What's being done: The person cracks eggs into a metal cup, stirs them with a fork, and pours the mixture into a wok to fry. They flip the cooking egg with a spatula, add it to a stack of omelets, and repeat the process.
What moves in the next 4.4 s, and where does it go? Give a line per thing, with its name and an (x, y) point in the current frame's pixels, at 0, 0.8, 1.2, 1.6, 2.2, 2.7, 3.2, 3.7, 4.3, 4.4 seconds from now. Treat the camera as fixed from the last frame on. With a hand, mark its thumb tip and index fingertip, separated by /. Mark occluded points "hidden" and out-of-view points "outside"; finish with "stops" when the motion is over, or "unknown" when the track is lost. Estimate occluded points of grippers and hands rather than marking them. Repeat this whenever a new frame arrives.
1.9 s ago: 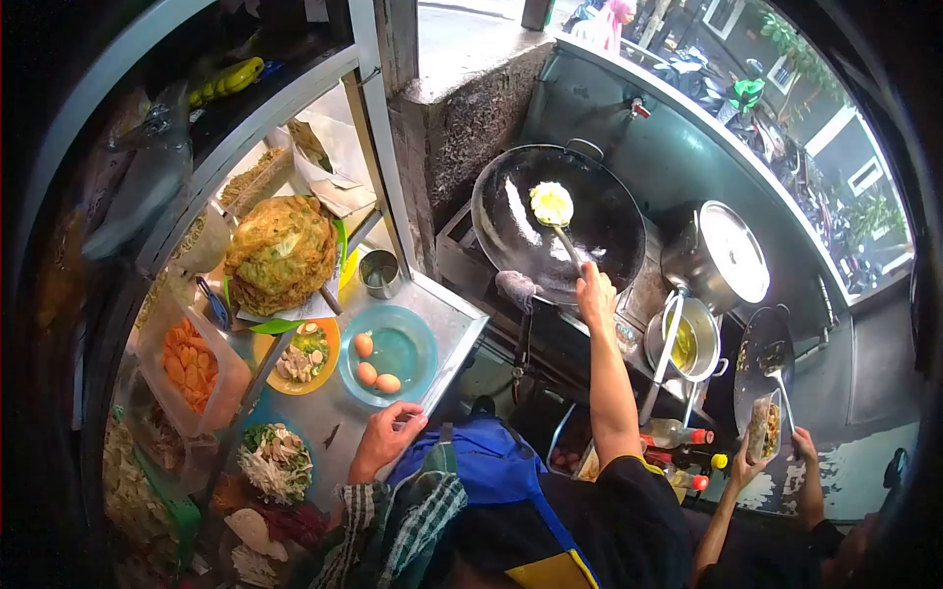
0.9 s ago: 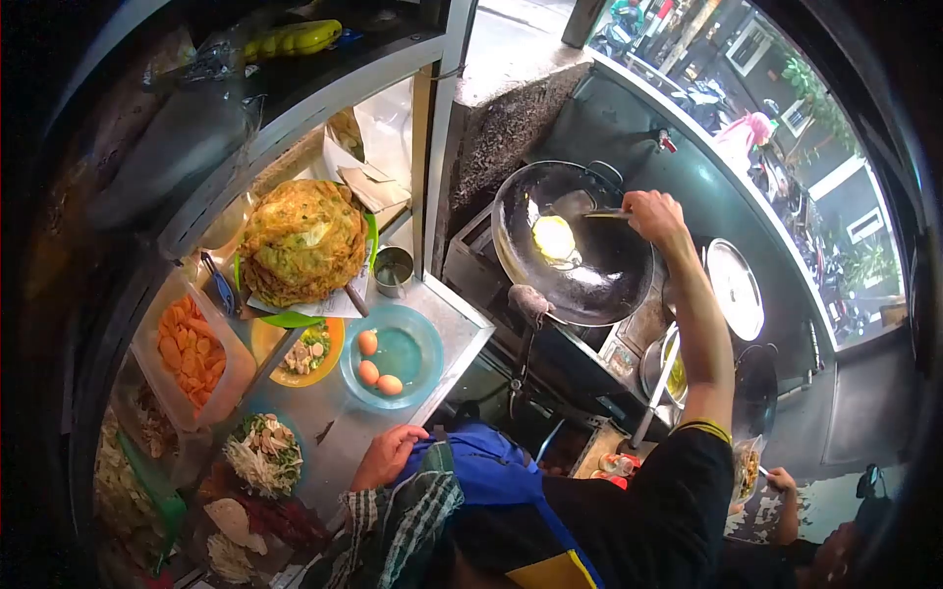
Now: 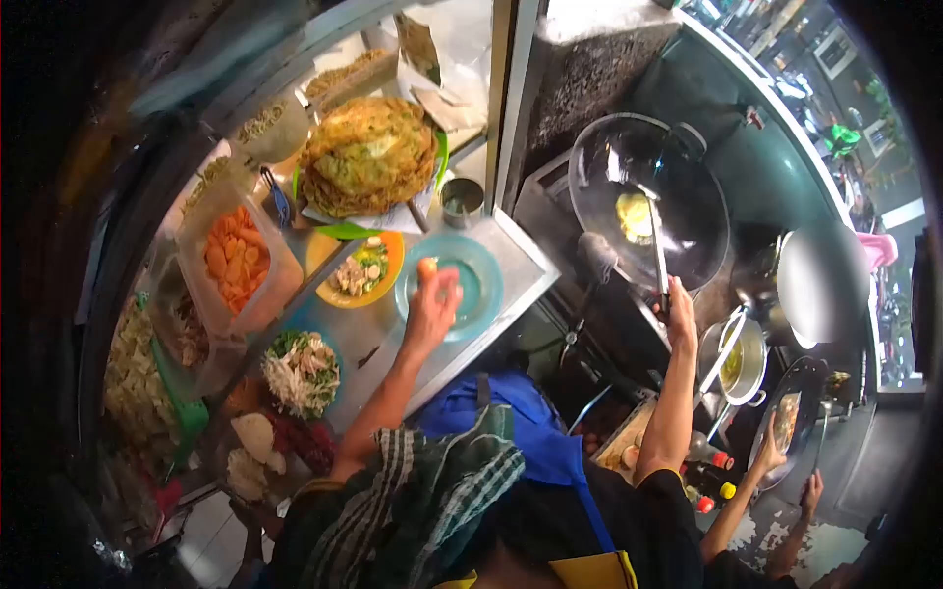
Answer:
metal cup: (461, 200) (441, 201) (476, 303) (549, 313) (572, 357) (612, 425) (630, 497) (631, 555) (638, 531) (640, 535)
metal fork: hidden hidden hidden (506, 299) (557, 359) (598, 408) (623, 473) (633, 535) (631, 509) (633, 515)
brown egg: (438, 312) (423, 298) (542, 301) (576, 310) (606, 373) (629, 427) (660, 507) (658, 558) (578, 542) hidden
left hand: (459, 291)/(454, 275) (456, 231)/(429, 228) (484, 335)/(456, 312) (550, 342)/(531, 315) (557, 389)/(563, 350) (581, 440)/(621, 405) (598, 501)/(644, 480) (604, 559)/(642, 547) (613, 540)/(635, 523) (612, 544)/(636, 528)
right hand: (673, 279)/(664, 278) (438, 312)/(445, 306) (528, 308)/(533, 290) (574, 312)/(573, 285) (581, 364)/(599, 336) (610, 434)/(634, 433) (643, 507)/(663, 506) (645, 554)/(665, 554) (593, 558)/(602, 559) (612, 571)/(617, 569)

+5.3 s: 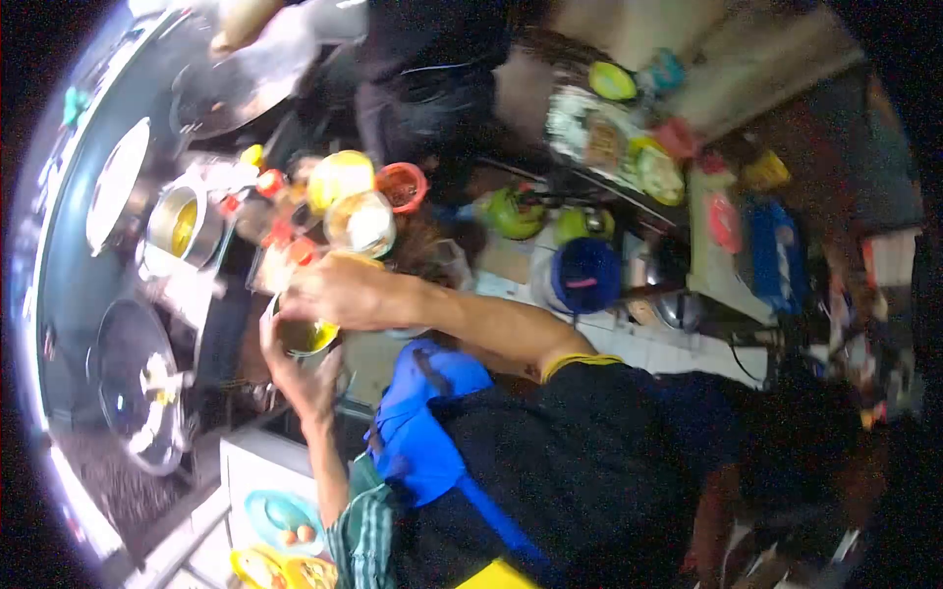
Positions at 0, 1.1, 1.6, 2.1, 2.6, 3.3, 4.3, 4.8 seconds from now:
metal cup: (305, 325) (292, 329) (305, 298) (318, 275) (303, 312) (240, 473) (436, 571) (444, 576)
metal fork: hidden (295, 368) (298, 324) (308, 306) (300, 347) hidden (466, 550) (482, 561)
small seasoning spoon: hidden (358, 226) (371, 210) (349, 239) hidden hidden hidden hidden
left hand: (336, 339)/(273, 313) (324, 335)/(296, 346) (333, 306)/(299, 313) (343, 292)/(310, 296) (335, 322)/(300, 328) (267, 459)/(220, 491) (555, 496)/(551, 503) (548, 535)/(551, 535)
right hand: (295, 304)/(298, 295) (352, 214)/(356, 215) (384, 185)/(380, 195) (360, 231)/(358, 229) (327, 304)/(301, 282) (211, 482)/(206, 482) outside outside

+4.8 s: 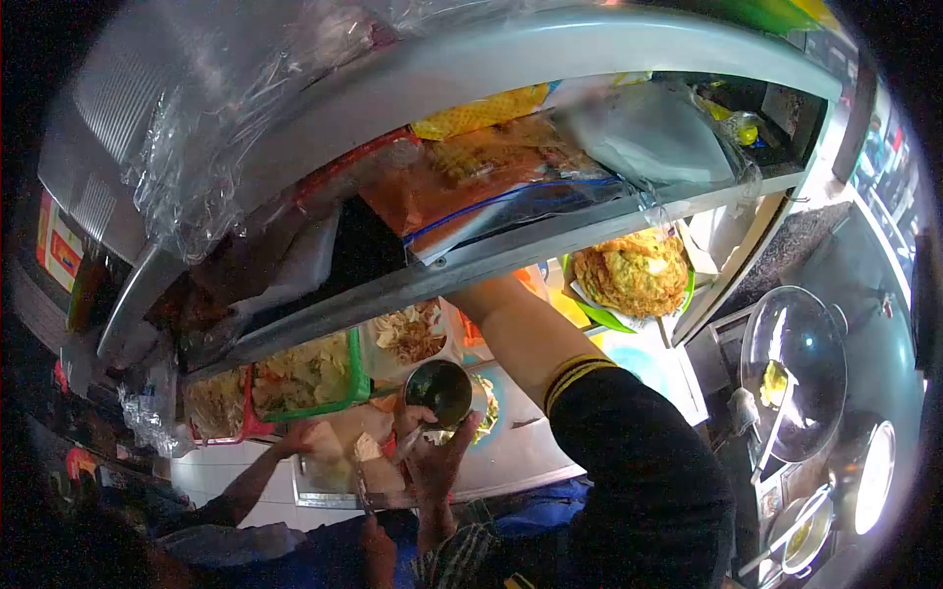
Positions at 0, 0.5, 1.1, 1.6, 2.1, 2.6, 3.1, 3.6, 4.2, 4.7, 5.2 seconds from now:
metal spatula: (776, 420) (776, 420) (776, 420) (776, 420) (776, 420) (776, 420) (776, 420) (776, 420) (781, 420) (799, 404) (789, 414)
metal cup: (438, 393) (496, 398) (655, 433) (685, 473) (712, 465) (733, 442) (726, 437) (722, 439) (693, 436) (666, 427) (666, 426)
metal fork: (413, 433) (463, 410) (610, 440) (657, 468) (705, 473) (759, 459) (742, 452) (754, 444) (662, 437) (630, 434) (630, 432)
left hand: (371, 498)/(366, 491) (509, 434)/(477, 420) (652, 466)/(631, 430) (672, 510)/(686, 463) (698, 500)/(723, 451) (717, 471)/(740, 410) (713, 467)/(733, 409) (707, 466)/(727, 410) (687, 466)/(679, 442) (667, 461)/(654, 433) (665, 458)/(650, 436)
right hand: (381, 210)/(391, 202) (411, 272)/(404, 272) (666, 429)/(659, 419) (690, 480)/(694, 476) (707, 486)/(714, 468) (761, 455)/(757, 456) (748, 451)/(748, 443) (747, 451)/(750, 439) (768, 466)/(783, 464) (802, 446)/(811, 430) (811, 444)/(809, 425)

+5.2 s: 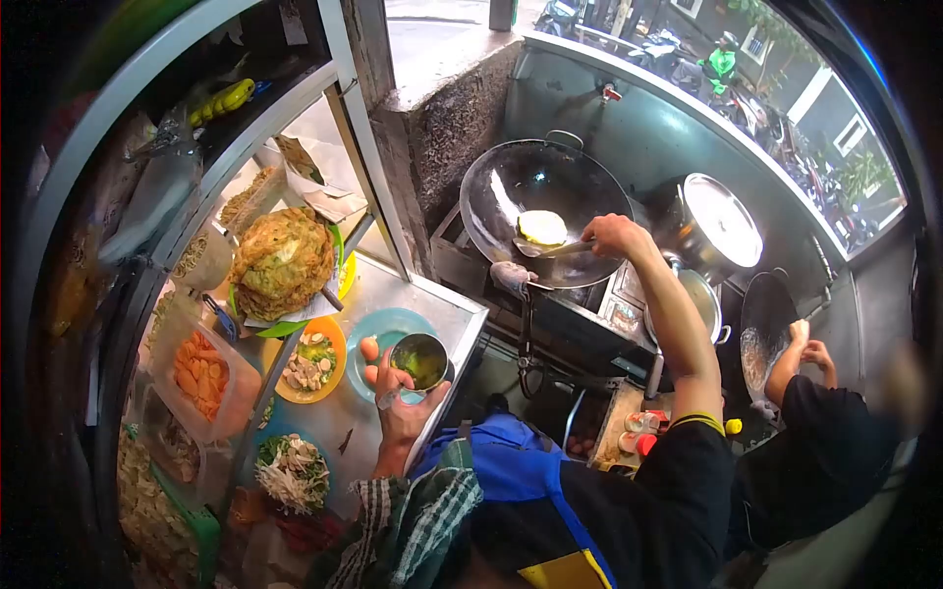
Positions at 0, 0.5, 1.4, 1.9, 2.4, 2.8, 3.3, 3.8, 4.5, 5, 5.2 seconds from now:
metal spatula: (557, 249) (576, 251) (564, 230) (553, 245) (556, 241) (556, 241) (548, 250) (543, 248) (575, 255) (571, 249) (566, 240)
metal cup: (418, 362) (415, 363) (405, 362) (400, 364) (391, 371) (389, 376) (396, 393) (416, 405) (408, 392) stops
metal fork: (390, 393) (388, 397) (379, 394) (375, 399) (362, 413) (364, 414) (375, 428) (399, 437) (389, 426) stops
left hand: (446, 386)/(410, 382) (444, 388)/(408, 385) (434, 386)/(398, 383) (427, 386)/(392, 386) (424, 391)/(387, 390) (420, 397)/(384, 396) (421, 415)/(386, 411) (437, 427)/(403, 421) (432, 413)/(397, 407) stops
right hand: (601, 255)/(586, 241) (618, 250)/(604, 239) (607, 257)/(594, 248) (596, 291)/(591, 280) (513, 375)/(514, 372) (580, 294)/(578, 271) (592, 277)/(584, 259) (597, 272)/(589, 253) (638, 234)/(625, 224) (621, 231)/(611, 225) (607, 235)/(599, 227)

